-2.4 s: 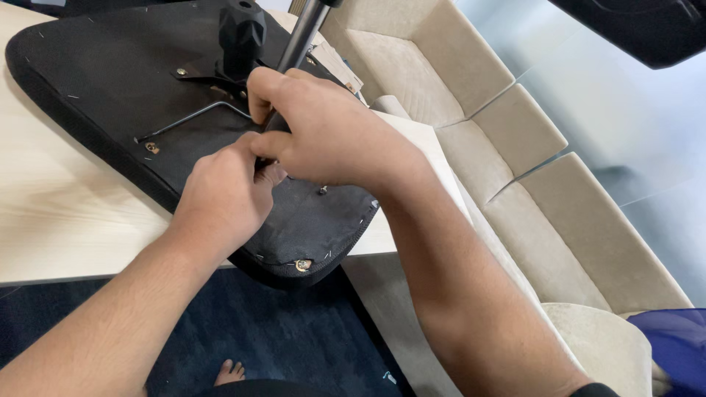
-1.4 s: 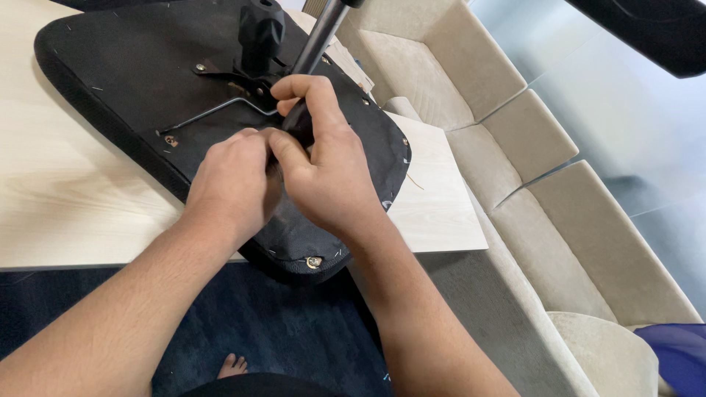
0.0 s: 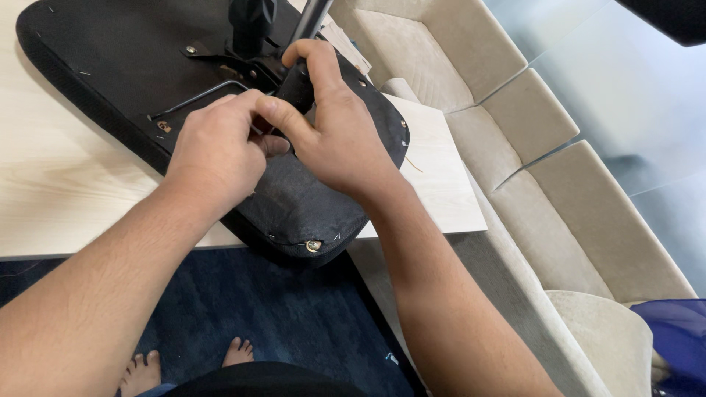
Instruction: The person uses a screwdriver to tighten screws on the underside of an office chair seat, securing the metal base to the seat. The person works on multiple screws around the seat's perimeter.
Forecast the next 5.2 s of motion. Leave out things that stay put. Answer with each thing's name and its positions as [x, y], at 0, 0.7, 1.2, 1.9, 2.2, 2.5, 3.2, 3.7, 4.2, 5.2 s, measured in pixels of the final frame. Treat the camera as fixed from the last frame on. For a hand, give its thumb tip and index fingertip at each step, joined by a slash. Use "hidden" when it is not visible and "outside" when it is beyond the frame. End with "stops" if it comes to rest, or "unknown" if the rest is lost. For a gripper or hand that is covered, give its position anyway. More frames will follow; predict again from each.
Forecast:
black-handled screwdriver: [278, 112] [271, 120] [275, 125] [286, 129] [272, 127] [253, 122] [277, 134] [281, 133] [258, 126] [273, 130]
left hand: [283, 141]/[274, 125] [283, 149]/[276, 128] [269, 197]/[252, 160] [254, 192]/[253, 177] [251, 186]/[252, 184] [252, 182]/[255, 183] [256, 190]/[255, 183] [256, 190]/[254, 185] [253, 189]/[252, 184] [247, 189]/[251, 181]
right hand: [262, 104]/[289, 66] [268, 119]/[283, 75] [275, 109]/[292, 97] [298, 120]/[296, 88] [258, 94]/[268, 79] [243, 105]/[222, 62] [273, 112]/[273, 77] [282, 122]/[292, 100] [242, 92]/[261, 63] [282, 116]/[295, 88]

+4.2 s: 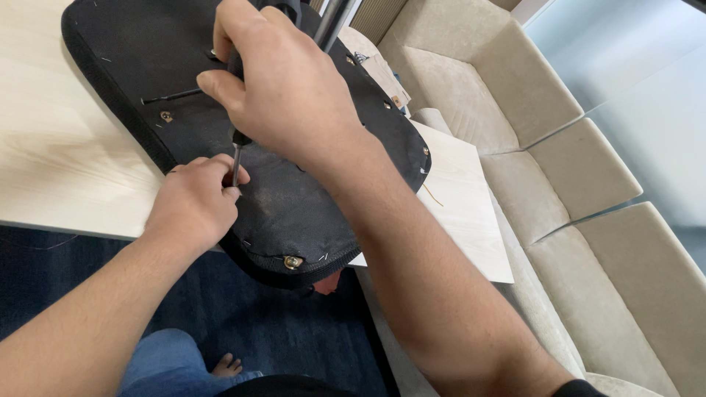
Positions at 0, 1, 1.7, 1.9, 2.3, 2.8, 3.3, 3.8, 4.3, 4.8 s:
black-handled screwdriver: [239, 121] [256, 128] [238, 125] [241, 128] [244, 121] [237, 127] [241, 125] [242, 124] [249, 127] [266, 124]
right hand: [210, 80]/[232, 51] [253, 109]/[270, 80] [232, 108]/[237, 86] [226, 94]/[245, 92] [227, 92]/[248, 70] [212, 90]/[232, 69] [224, 103]/[244, 83] [244, 102]/[246, 86] [258, 111]/[248, 80] [287, 117]/[283, 77]

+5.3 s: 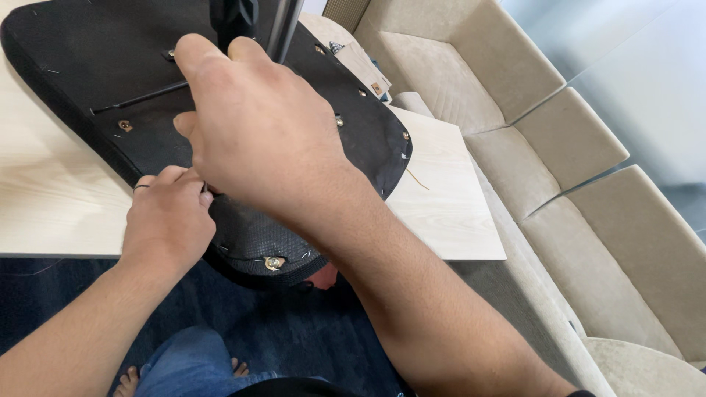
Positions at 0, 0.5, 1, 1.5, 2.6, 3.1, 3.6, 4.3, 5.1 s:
black-handled screwdriver: [212, 149] [213, 144] [214, 138] [230, 140] [216, 139] [233, 138] [218, 138] [235, 141] [217, 140]
left hand: [205, 192]/[209, 186] [209, 192]/[207, 192] [207, 193]/[219, 192] [211, 195]/[222, 192] [214, 198]/[223, 192] [214, 198]/[223, 193] [208, 194]/[221, 192] stops
right hand: [193, 127]/[195, 55] [197, 128]/[201, 102] [226, 124]/[207, 87] [211, 113]/[235, 86] [226, 122]/[214, 89] [225, 125]/[233, 78] [216, 125]/[228, 90] [225, 113]/[247, 102] [203, 113]/[205, 66]

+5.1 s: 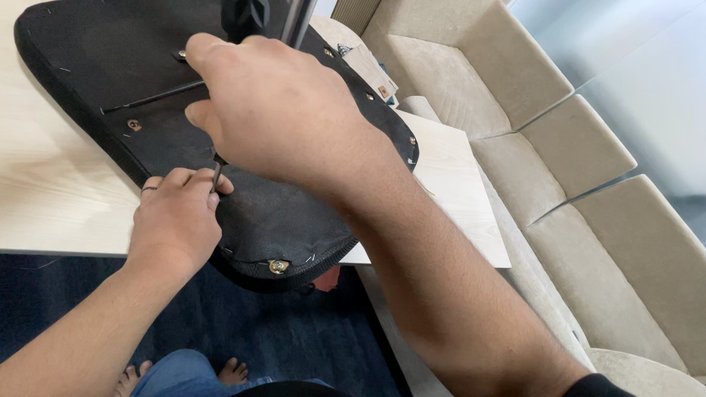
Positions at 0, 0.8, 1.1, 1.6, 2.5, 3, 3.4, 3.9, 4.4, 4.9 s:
black-handled screwdriver: [222, 137] [222, 135] [242, 134] [236, 128] [231, 132] stops
right hand: [208, 109]/[212, 60] [223, 111]/[218, 74] [228, 112]/[250, 84] [254, 117]/[230, 78] [222, 113]/[237, 86] [248, 125]/[226, 86] [215, 108]/[249, 95] [230, 115]/[241, 92] [240, 124]/[229, 91] [239, 122]/[247, 78]

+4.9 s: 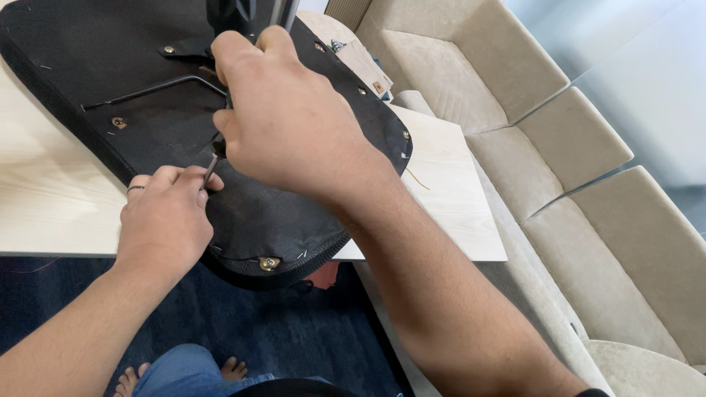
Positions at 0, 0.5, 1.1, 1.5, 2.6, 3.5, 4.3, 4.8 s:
black-handled screwdriver: [224, 131] [224, 133] [228, 132] [228, 126] [195, 122] [212, 110] [213, 108] [201, 120]
left hand: [201, 190]/[213, 186] [203, 192]/[213, 187] [205, 193]/[215, 189] [208, 194]/[220, 188] [219, 136]/[208, 132] [223, 143]/[221, 129] [232, 131]/[218, 118] [220, 143]/[222, 119]
right hand: [227, 117]/[235, 74] [207, 100]/[237, 89] [211, 104]/[242, 92] [222, 113]/[224, 74] [188, 103]/[169, 59] [200, 93]/[205, 57] [196, 88]/[200, 40] [168, 89]/[177, 42]

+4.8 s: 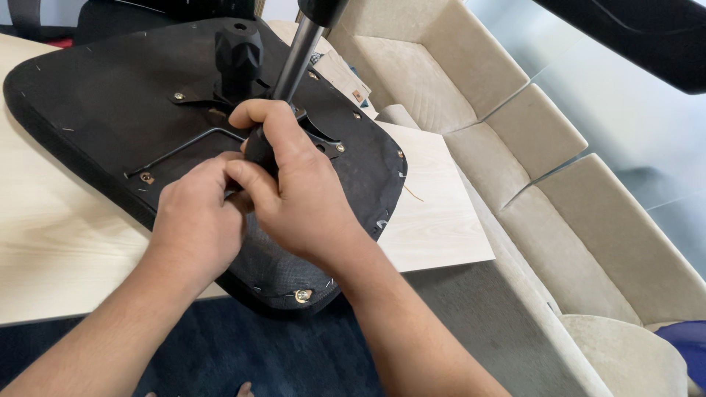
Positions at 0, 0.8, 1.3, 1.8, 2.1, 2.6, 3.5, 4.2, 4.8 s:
left hand: [254, 190]/[253, 167] [244, 202]/[239, 181] [254, 205]/[239, 184] [253, 205]/[239, 175] [233, 198]/[250, 182] [242, 192]/[252, 178] [261, 195]/[250, 168] [243, 195]/[249, 174] [251, 196]/[250, 172]
right hand: [227, 159]/[238, 120] [235, 184]/[230, 138] [244, 191]/[230, 134] [248, 187]/[238, 135] [250, 186]/[238, 136] [255, 185]/[248, 132] [249, 184]/[251, 137] [243, 188]/[244, 143] [241, 186]/[243, 146]

